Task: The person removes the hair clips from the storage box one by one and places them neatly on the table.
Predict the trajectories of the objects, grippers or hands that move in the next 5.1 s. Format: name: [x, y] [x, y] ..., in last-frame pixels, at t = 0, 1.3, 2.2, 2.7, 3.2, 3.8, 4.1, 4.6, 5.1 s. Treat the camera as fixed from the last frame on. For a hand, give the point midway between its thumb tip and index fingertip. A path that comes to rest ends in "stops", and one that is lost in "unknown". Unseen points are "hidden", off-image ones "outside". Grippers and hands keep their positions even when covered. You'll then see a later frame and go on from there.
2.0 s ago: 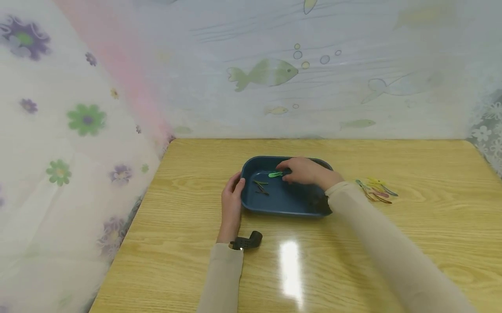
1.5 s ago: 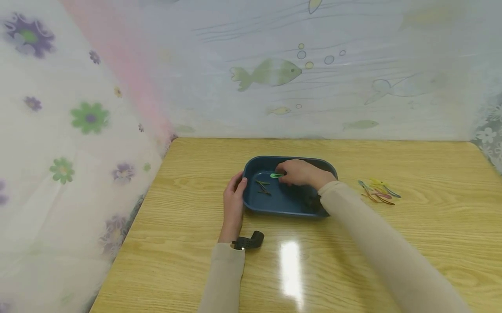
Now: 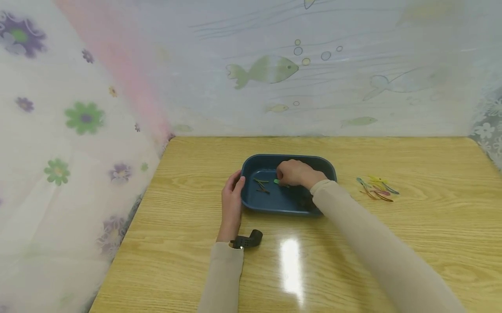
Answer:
green hair clip: [278, 182] [290, 177] [305, 170] [320, 172] [342, 180] [356, 183] [360, 184] [361, 189] [364, 192]
right hand: [278, 183] [285, 172] [300, 166] [321, 168] [344, 175] [361, 181] [364, 182] [364, 187] [367, 190]

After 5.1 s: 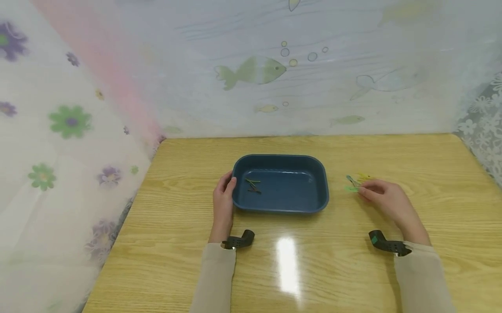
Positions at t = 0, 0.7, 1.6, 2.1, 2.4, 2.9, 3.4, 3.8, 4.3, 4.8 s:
right hand: [356, 188] [359, 191] [360, 192] [360, 193] [360, 188] [358, 182] [342, 181] [332, 180] [316, 177] [298, 172]

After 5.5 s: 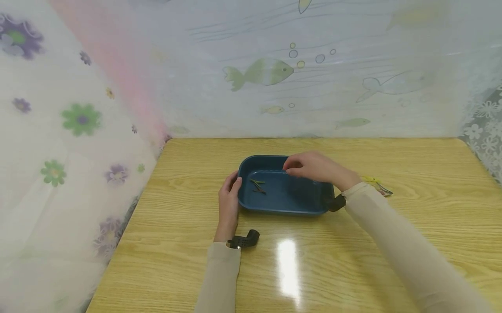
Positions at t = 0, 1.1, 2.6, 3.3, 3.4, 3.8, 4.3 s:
orange hair clip: [259, 190] [259, 190] [271, 185] [285, 179] [287, 179] [297, 178] [309, 175]
right hand: [283, 172] [261, 187] [270, 186] [288, 181] [291, 181] [299, 180] [313, 177]

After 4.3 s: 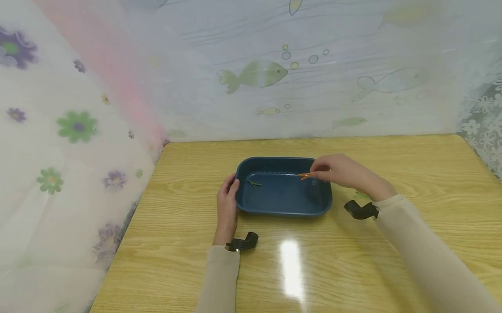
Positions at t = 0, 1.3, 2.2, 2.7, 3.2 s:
orange hair clip: [305, 176] [343, 170] [349, 171] [354, 172] [356, 174]
right hand: [309, 177] [346, 169] [352, 172] [358, 172] [360, 174]

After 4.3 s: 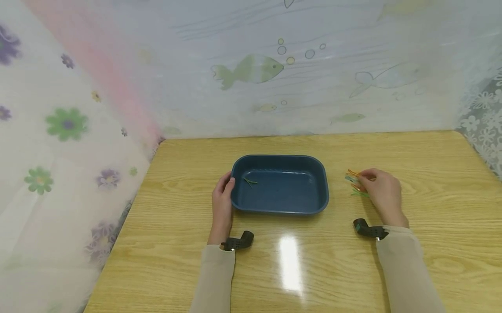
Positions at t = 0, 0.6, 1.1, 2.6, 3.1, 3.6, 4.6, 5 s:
right hand: [356, 175] [357, 171] [346, 170] [325, 167] [312, 162] [294, 159] [266, 164] [256, 176]

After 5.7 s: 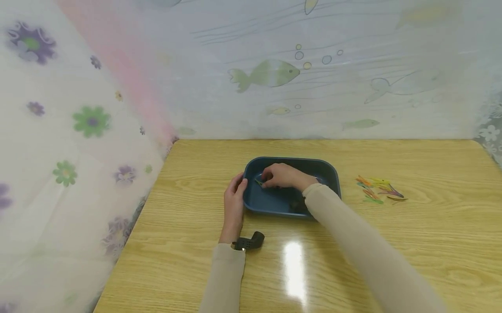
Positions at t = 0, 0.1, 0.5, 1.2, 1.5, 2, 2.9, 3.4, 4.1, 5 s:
yellow hair clip: [260, 182] [260, 182] [261, 181] [265, 181] [266, 180] [276, 175] [306, 171] [347, 174] [385, 189] [386, 196]
right hand: [260, 183] [259, 183] [260, 185] [268, 184] [269, 182] [279, 179] [307, 175] [346, 179] [385, 193] [386, 201]

